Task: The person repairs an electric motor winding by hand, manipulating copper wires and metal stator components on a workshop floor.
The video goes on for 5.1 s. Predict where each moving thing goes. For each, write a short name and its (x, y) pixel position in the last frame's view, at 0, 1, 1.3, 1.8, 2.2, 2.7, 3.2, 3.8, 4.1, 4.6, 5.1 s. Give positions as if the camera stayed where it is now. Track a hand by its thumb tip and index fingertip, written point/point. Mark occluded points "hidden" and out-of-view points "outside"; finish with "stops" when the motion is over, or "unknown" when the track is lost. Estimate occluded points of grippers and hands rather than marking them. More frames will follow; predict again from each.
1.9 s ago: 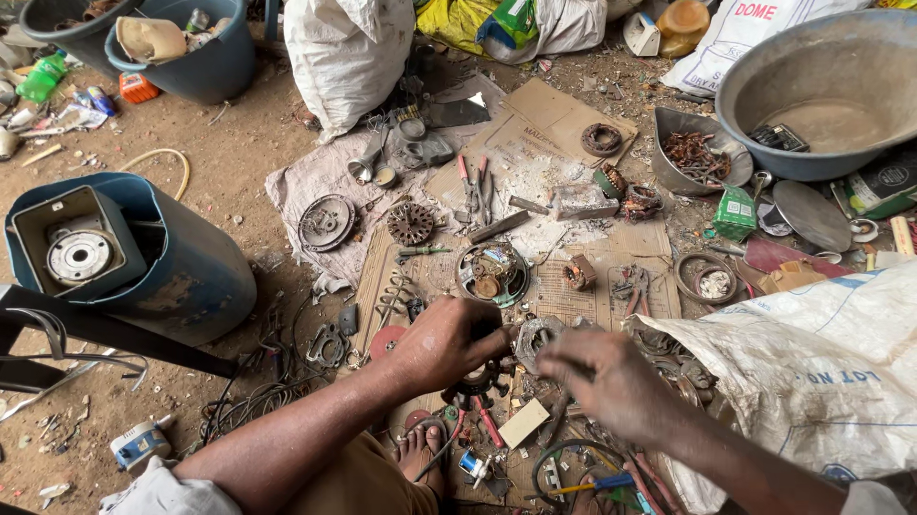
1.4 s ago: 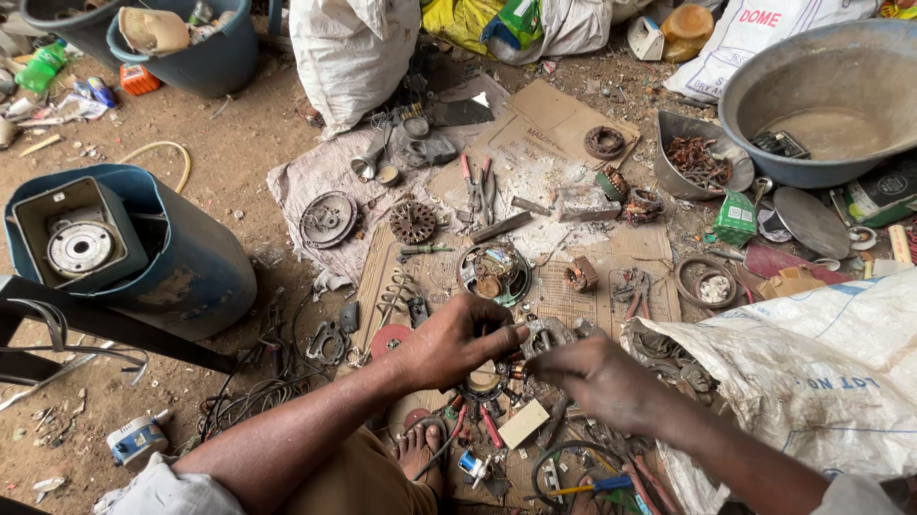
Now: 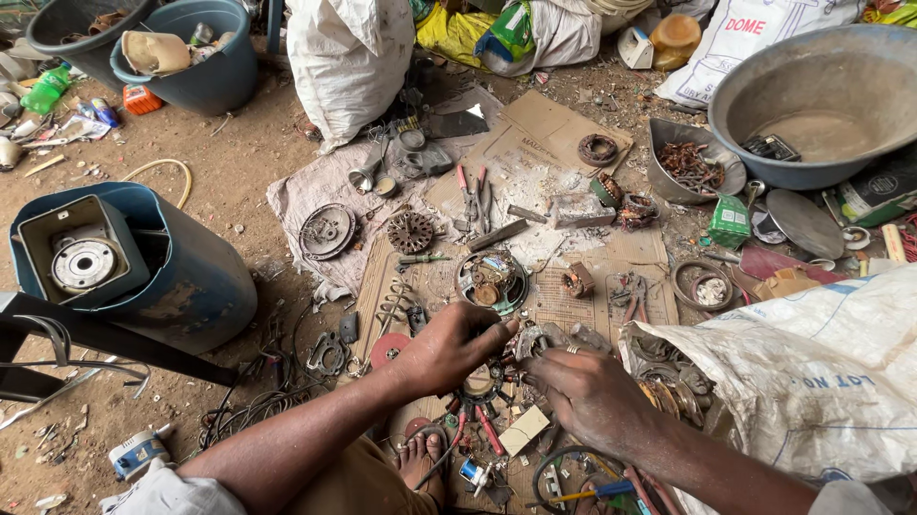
round toothed stator with copper windings: (480, 376) (472, 372) (479, 378) (470, 367) (479, 371) (477, 368) (479, 373) (477, 362) (472, 349) (455, 346) (451, 352)
left hand: (514, 325)/(493, 353) (509, 324)/(482, 347) (515, 322)/(495, 354) (509, 317)/(486, 344) (515, 319)/(490, 350) (514, 316)/(490, 345) (518, 323)/(493, 352) (502, 307)/(489, 338) (495, 306)/(486, 316) (473, 291)/(467, 323) (473, 296)/(457, 333)
right hand: (541, 385)/(526, 371) (570, 395)/(548, 392) (556, 387)/(544, 393) (586, 344)/(579, 341) (530, 386)/(522, 373) (540, 359)/(528, 357) (561, 355)/(550, 359) (574, 351)/(562, 355) (611, 440)/(595, 451) (575, 437)/(563, 435) (584, 355)/(574, 352)

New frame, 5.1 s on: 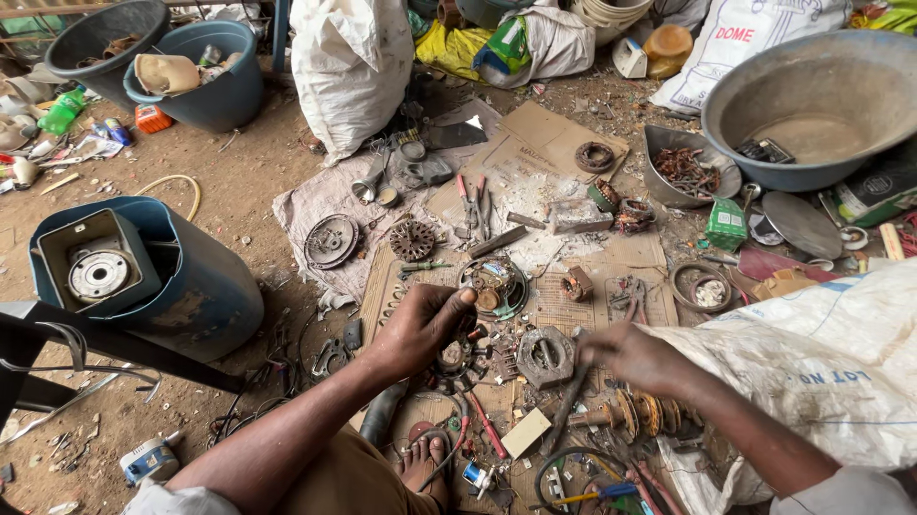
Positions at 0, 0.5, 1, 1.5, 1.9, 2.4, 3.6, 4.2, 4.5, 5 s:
round toothed stator with copper windings: (453, 352) (442, 330) (472, 348) (482, 353) (482, 359) (494, 379) (530, 357) (535, 341) (541, 346) (522, 347)
left hand: (473, 297)/(459, 334) (453, 276)/(437, 314) (493, 293)/(472, 328) (499, 290)/(483, 335) (496, 294)/(496, 339) (500, 312)/(523, 321) (519, 394)/(517, 387) (509, 370)/(514, 280) (520, 389)/(527, 290) (551, 334)/(523, 305)
right hand: (586, 357)/(576, 354) (622, 329)/(613, 329) (529, 373)/(526, 371) (556, 348)/(553, 347) (553, 345)/(551, 345) (557, 382)/(541, 341) (585, 382)/(572, 358) (564, 403)/(588, 389) (579, 411)/(587, 388) (565, 410)/(573, 380)

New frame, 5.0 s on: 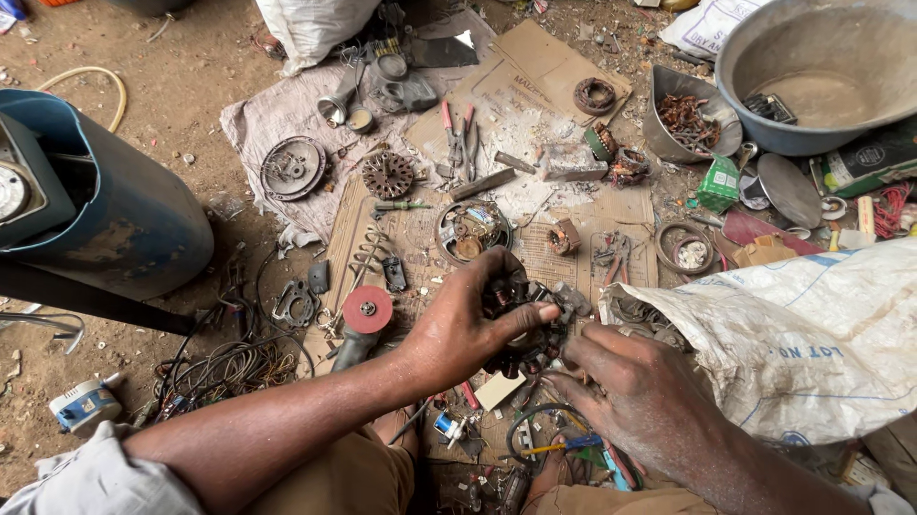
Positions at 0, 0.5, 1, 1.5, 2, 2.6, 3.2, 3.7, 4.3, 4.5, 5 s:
round toothed stator with copper windings: (519, 326) (512, 316) (484, 300) (472, 292) (487, 317) (485, 315) (490, 330) (473, 304) (498, 325) (496, 326) (502, 338)
left hand: (556, 316)/(520, 276) (527, 280)/(513, 282) (511, 280)/(492, 280) (506, 288)/(478, 263) (523, 332)/(502, 287) (514, 312)/(498, 277) (511, 316)/(513, 293) (505, 294)/(496, 271) (525, 321)/(514, 299) (519, 312)/(513, 286) (538, 323)/(529, 314)
right hand: (559, 392)/(570, 361) (558, 364)/(583, 380) (600, 413)/(628, 415) (593, 359)/(579, 335) (545, 353)/(547, 354) (565, 340)/(558, 331) (568, 329)/(548, 318) (581, 353)/(560, 340) (539, 353)/(532, 364) (543, 348)/(531, 347) (623, 329)/(580, 307)

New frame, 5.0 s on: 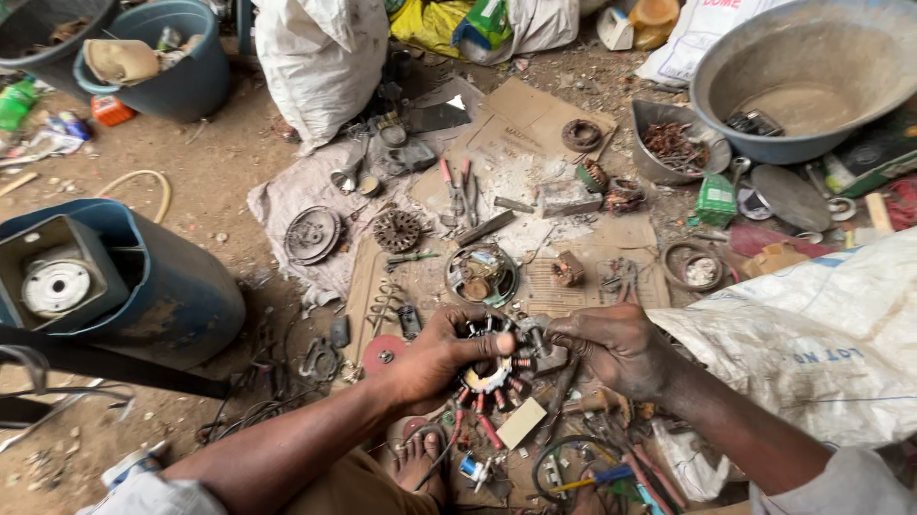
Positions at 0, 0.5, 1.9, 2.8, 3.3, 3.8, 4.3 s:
round toothed stator with copper windings: (487, 362) (473, 353) (495, 379) (496, 380) (478, 378) (471, 369) (463, 347)
left hand: (516, 344)/(513, 338) (495, 329)/(495, 317) (515, 336)/(502, 364) (517, 423)/(501, 395) (511, 393)/(496, 380) (500, 369)/(488, 358) (487, 363)/(481, 350)
right hand: (603, 344)/(558, 326) (552, 355)/(541, 358) (559, 347)/(589, 375) (574, 383)/(549, 377) (560, 355)/(559, 348) (574, 342)/(574, 334) (596, 373)/(593, 375)

